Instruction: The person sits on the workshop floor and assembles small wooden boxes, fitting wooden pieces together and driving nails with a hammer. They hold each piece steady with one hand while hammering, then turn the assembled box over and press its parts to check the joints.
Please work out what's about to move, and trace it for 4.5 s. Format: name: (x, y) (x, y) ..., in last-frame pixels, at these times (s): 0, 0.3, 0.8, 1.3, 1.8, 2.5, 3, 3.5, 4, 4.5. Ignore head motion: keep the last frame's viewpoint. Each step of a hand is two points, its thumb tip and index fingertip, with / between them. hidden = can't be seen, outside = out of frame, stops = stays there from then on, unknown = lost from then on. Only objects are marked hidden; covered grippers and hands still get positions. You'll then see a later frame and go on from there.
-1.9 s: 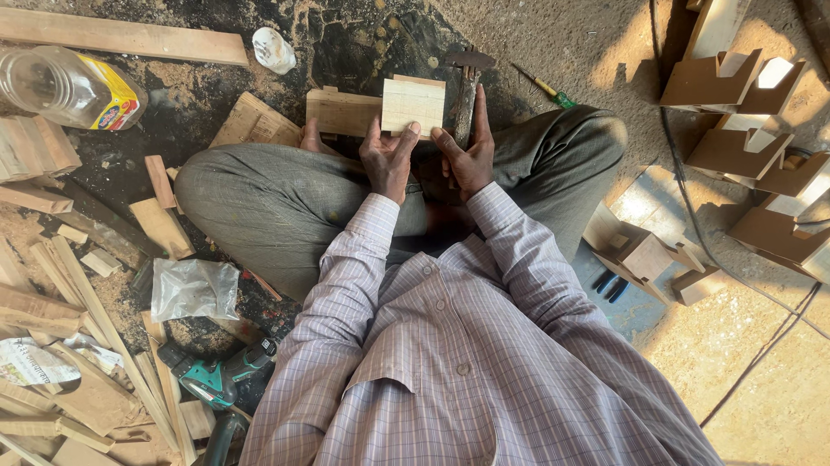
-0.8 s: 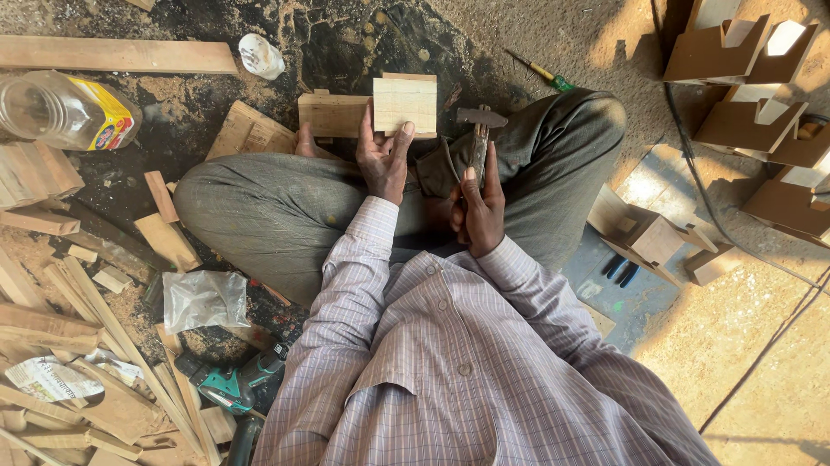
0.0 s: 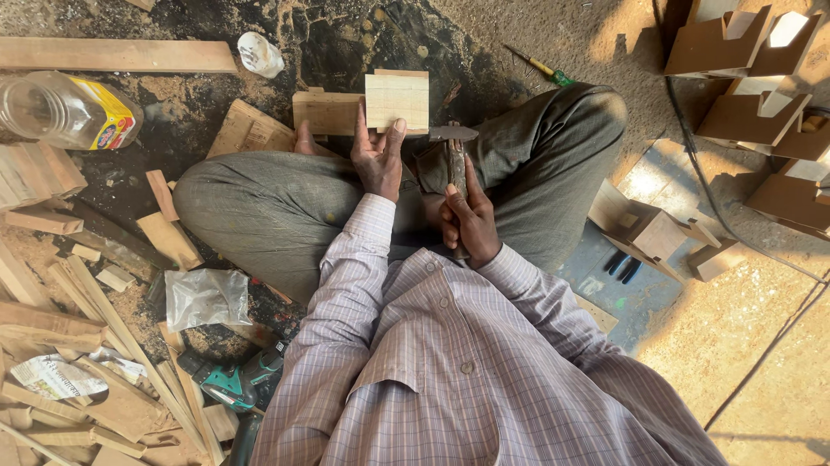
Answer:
wooden-handled hammer: (456, 166) (456, 162) (492, 134) (497, 122) (448, 43) (398, 48) (412, 42) (413, 43) (440, 52) (447, 59)
notched wooden box assembly: (371, 106) (369, 105) (374, 92) (357, 41) (357, 56) (355, 50) (351, 54) stops
left hand: (400, 125)/(360, 101) (399, 124)/(362, 98) (403, 89)/(360, 63) (394, 113)/(406, 44) (377, 118)/(373, 75) (370, 110)/(369, 74) (344, 112)/(333, 74) (203, 261)/(198, 260) (236, 257)/(227, 264) (231, 256)/(211, 264)
right hand: (455, 190)/(469, 157) (454, 187)/(471, 155) (486, 161)/(505, 127) (493, 146)/(511, 112) (422, 87)/(472, 28) (385, 91)/(413, 18) (396, 82)/(431, 22) (402, 88)/(435, 31) (421, 92)/(460, 39) (427, 102)/(467, 48)

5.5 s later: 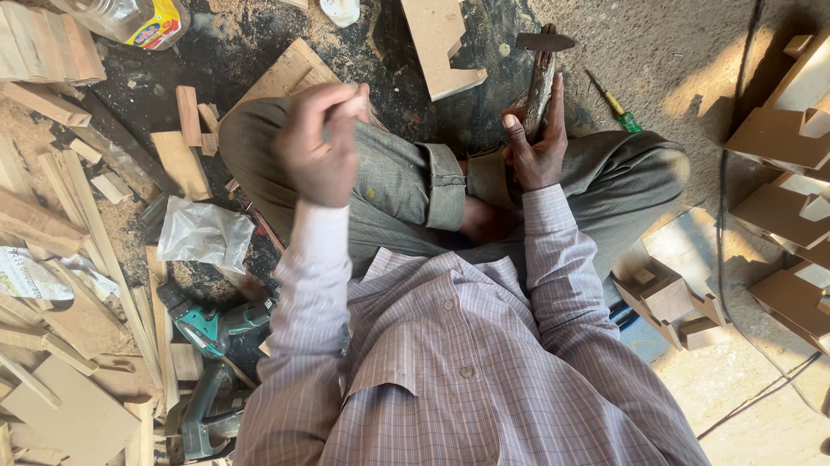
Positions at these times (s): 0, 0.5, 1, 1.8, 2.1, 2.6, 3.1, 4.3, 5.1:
wooden-handled hammer: (539, 80) (552, 76) (540, 76) (505, 90) (503, 93) (482, 95) (469, 99) (471, 97) (470, 104)
left hand: (354, 105)/(347, 101) (436, 75)/(437, 58) (436, 74)/(433, 59) (437, 76)/(430, 60) (439, 77)/(433, 61) (443, 82)/(433, 61) (439, 84)/(431, 64) (439, 84)/(430, 62) (441, 90)/(426, 39)
right hand: (507, 118)/(563, 76) (520, 109)/(572, 73) (525, 106)/(530, 97) (506, 125)/(536, 83) (503, 131)/(528, 91) (489, 135)/(500, 93) (482, 142)/(488, 100) (485, 139)/(487, 98) (487, 143)/(491, 104)

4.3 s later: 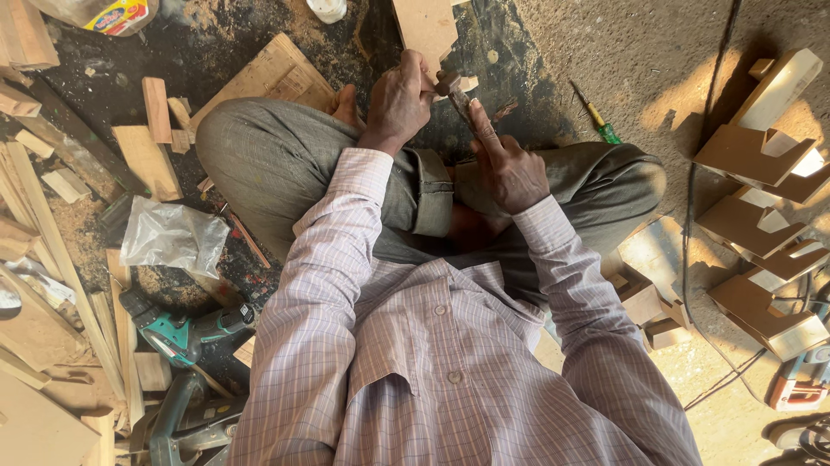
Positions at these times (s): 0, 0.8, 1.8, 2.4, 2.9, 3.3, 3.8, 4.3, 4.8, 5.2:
wooden-handled hammer: (463, 106) (462, 113) (528, 100) (544, 85) (540, 88) (516, 87) (539, 105) (490, 91) (543, 110) (493, 96)
notched wooden box assembly: (428, 36) (429, 34) (431, 27) (425, 24) (422, 22) stops
left hand: (428, 89)/(420, 66) (430, 95)/(417, 43) (426, 76)/(464, 57) (462, 108)/(474, 33) (462, 104)/(455, 45) (462, 101)/(454, 44) (463, 104)/(458, 43) (459, 103)/(448, 46) (466, 102)/(455, 45) (454, 77)/(455, 46)
right hand: (476, 148)/(480, 108) (477, 152)/(483, 114) (520, 137)/(550, 98) (535, 122)/(562, 88) (531, 123)/(562, 88) (511, 130)/(539, 92) (516, 136)/(549, 102) (492, 138)/(513, 97) (514, 135)/(547, 99) (502, 136)/(524, 96)

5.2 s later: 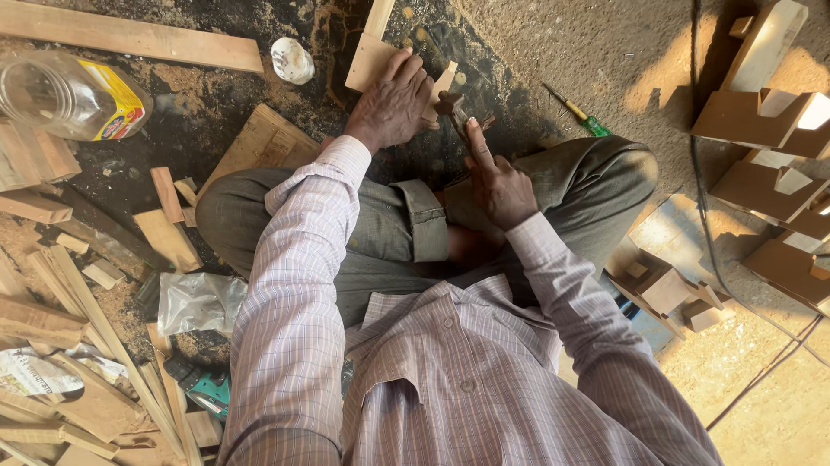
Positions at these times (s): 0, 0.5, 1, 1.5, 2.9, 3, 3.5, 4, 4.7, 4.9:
wooden-handled hammer: (460, 123) (504, 117) (459, 115) (500, 124) (473, 110) (458, 113) (505, 116) (511, 122) (504, 133) (508, 123)
left hand: (426, 108)/(419, 80) (441, 130)/(422, 78) (442, 120)/(419, 80) (443, 126)/(418, 77) (444, 124)/(418, 77) (440, 123)/(416, 80) (443, 125)/(422, 76) (343, 196)/(322, 181) (233, 272)/(227, 263) (253, 268)/(236, 264)
right hand: (477, 157)/(489, 117) (491, 155)/(513, 120) (476, 161)/(482, 120) (485, 153)/(503, 115) (473, 154)/(478, 112) (475, 155)/(478, 113) (502, 154)/(531, 113) (506, 152)/(513, 123) (497, 166)/(504, 135) (507, 157)/(510, 137)

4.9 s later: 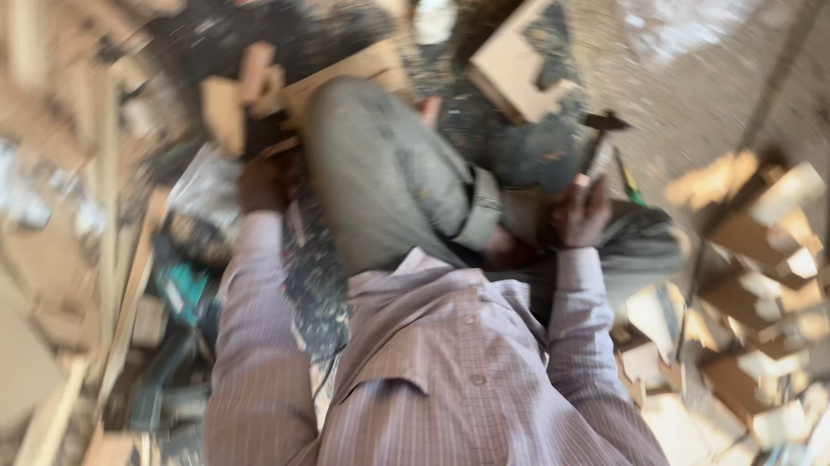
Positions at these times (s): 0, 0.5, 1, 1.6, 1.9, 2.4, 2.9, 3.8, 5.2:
wooden-handled hammer: (595, 153) (610, 147) (622, 142) (623, 140) (624, 140) (611, 112) (606, 107) (606, 107) (615, 127)
left hand: (290, 182)/(277, 171) (430, 84)/(425, 74) (557, 87)/(564, 70) (551, 88)/(557, 69) (552, 89)/(558, 71) (563, 92)/(562, 76) (554, 94)/(556, 78) (556, 94)/(559, 72) (559, 94)/(557, 86)
right hand: (582, 179)/(587, 166) (598, 170)/(611, 153) (610, 164)/(617, 149) (613, 163)/(615, 151) (614, 162)/(622, 149) (594, 147)/(631, 117) (588, 141)/(621, 107) (587, 142)/(622, 109) (600, 158)/(631, 132)

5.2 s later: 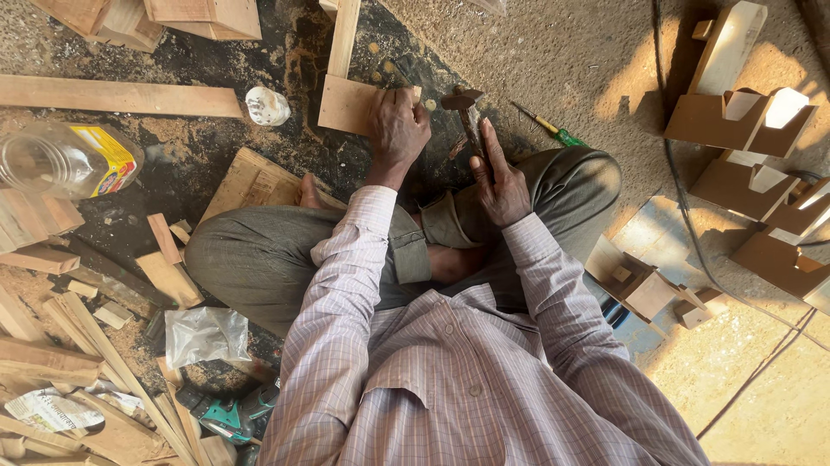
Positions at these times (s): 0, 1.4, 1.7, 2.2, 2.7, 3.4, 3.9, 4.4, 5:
wooden-handled hammer: (471, 124) (450, 116) (438, 112) (464, 126) (439, 107) (455, 111) (433, 126) (461, 119) (480, 144)
notched wooden box assembly: (354, 104) (351, 102) (351, 101) (349, 102) (349, 100) (348, 99) (350, 99) (351, 98) (381, 132)
left hand: (418, 103)/(412, 97) (418, 120)/(398, 113) (418, 119)/(395, 112) (417, 118)/(397, 110) (418, 125)/(397, 110) (418, 114)/(394, 109) (413, 125)/(394, 112) (418, 129)/(393, 110) (410, 183)/(372, 155)
right hand: (474, 160)/(490, 120) (457, 154)/(467, 118) (455, 157)/(459, 115) (459, 153)/(472, 116) (455, 157)/(461, 116) (460, 145)/(471, 108) (457, 151)/(461, 113) (467, 155)/(481, 115) (481, 182)/(501, 139)

